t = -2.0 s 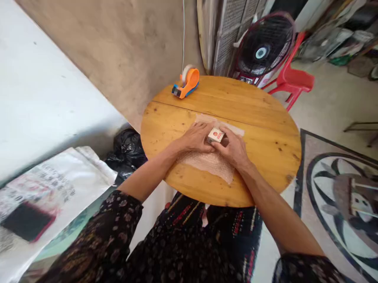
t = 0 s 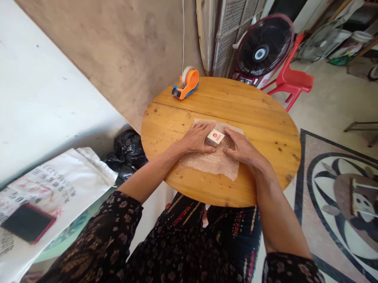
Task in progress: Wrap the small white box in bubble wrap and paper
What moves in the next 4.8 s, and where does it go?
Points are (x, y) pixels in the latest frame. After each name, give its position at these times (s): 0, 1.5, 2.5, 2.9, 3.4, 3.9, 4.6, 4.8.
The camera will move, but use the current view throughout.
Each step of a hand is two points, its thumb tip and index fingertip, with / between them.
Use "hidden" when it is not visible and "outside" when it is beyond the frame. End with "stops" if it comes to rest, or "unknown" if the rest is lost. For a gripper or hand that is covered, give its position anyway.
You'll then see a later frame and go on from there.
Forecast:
bubble wrap sheet: (212, 150) (213, 151) (213, 150) (214, 150) (215, 151) (215, 150) (219, 140) (219, 139)
left hand: (214, 150)/(215, 125) (213, 150)/(215, 127) (208, 143)/(215, 122) (204, 144)/(214, 124) (205, 162)/(210, 141) (202, 170)/(213, 157) (214, 139)/(216, 137) (215, 137)/(211, 139)
right hand: (226, 150)/(223, 130) (215, 145)/(217, 130) (225, 135)/(219, 126) (214, 145)/(217, 129) (217, 147)/(215, 133) (217, 148)/(215, 133) (232, 132)/(218, 133) (231, 134)/(217, 135)

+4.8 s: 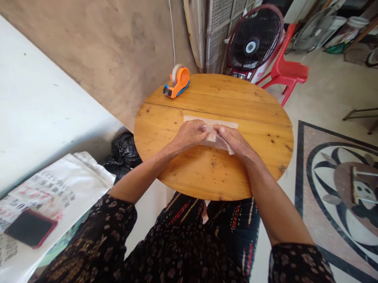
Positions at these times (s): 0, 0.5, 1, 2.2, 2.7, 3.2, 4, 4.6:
left hand: (206, 133)/(203, 135) (208, 132)/(205, 134) (206, 128)/(203, 130) (205, 129)/(207, 127) (195, 125)/(194, 125) (195, 133)/(188, 135) (190, 132)/(184, 133) unknown
right hand: (219, 128)/(208, 130) (214, 137)/(211, 123) (219, 130)/(217, 133) (212, 134)/(210, 131) stops

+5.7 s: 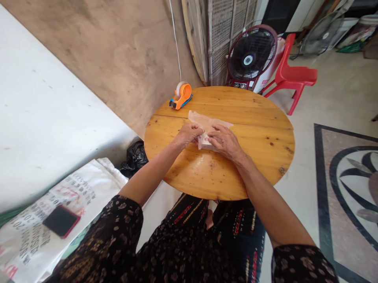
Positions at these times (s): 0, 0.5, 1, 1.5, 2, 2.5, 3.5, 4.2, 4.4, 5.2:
bubble wrap sheet: (207, 131) (208, 132) (209, 133) (211, 133) (212, 132) (213, 135) stops
left hand: (204, 131)/(201, 132) (205, 136)/(209, 136) (205, 139)/(210, 139) (207, 140)/(211, 139) (208, 138)/(211, 139) (207, 140)/(213, 140) (209, 139)/(214, 139) (210, 140)/(214, 139) (210, 140)/(214, 139) (210, 140)/(211, 141)
right hand: (209, 139)/(207, 136) (210, 139)/(207, 136) (211, 140)/(210, 134) (217, 134)/(212, 131) (216, 135)/(214, 137) (219, 136)/(225, 142) (226, 145)/(229, 145) (229, 142)/(231, 134) (228, 139)/(228, 138) (221, 141)/(224, 140)

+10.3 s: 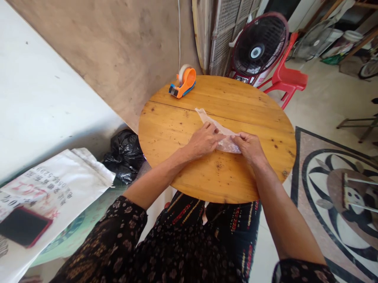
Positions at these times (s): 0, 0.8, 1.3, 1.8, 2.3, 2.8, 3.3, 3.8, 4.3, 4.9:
left hand: (215, 140)/(224, 137) (215, 140)/(225, 138) (215, 140)/(225, 138) (217, 139)/(224, 137) (216, 137)/(218, 137) (218, 137)/(219, 139) (217, 138)/(219, 140) (224, 147)/(221, 140) (217, 139)/(218, 140) (208, 137)/(214, 132)
right hand: (230, 137)/(236, 143) (229, 137)/(234, 145) (229, 138)/(233, 145) (227, 138)/(231, 144) (225, 137)/(227, 141) (221, 136)/(222, 136) (219, 139)/(221, 132) (225, 132)/(221, 129) (226, 143)/(225, 140) (220, 144)/(218, 142)

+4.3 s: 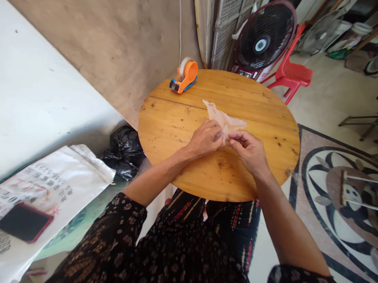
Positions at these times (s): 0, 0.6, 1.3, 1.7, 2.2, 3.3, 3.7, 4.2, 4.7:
left hand: (219, 137)/(220, 138) (210, 134)/(217, 130) (218, 142)/(220, 141) (216, 137)/(219, 140) (223, 140)/(220, 140) stops
right hand: (229, 140)/(228, 137) (223, 142)/(221, 140) (227, 141)/(224, 140) (225, 141)/(219, 140) (229, 142)/(220, 140) unknown

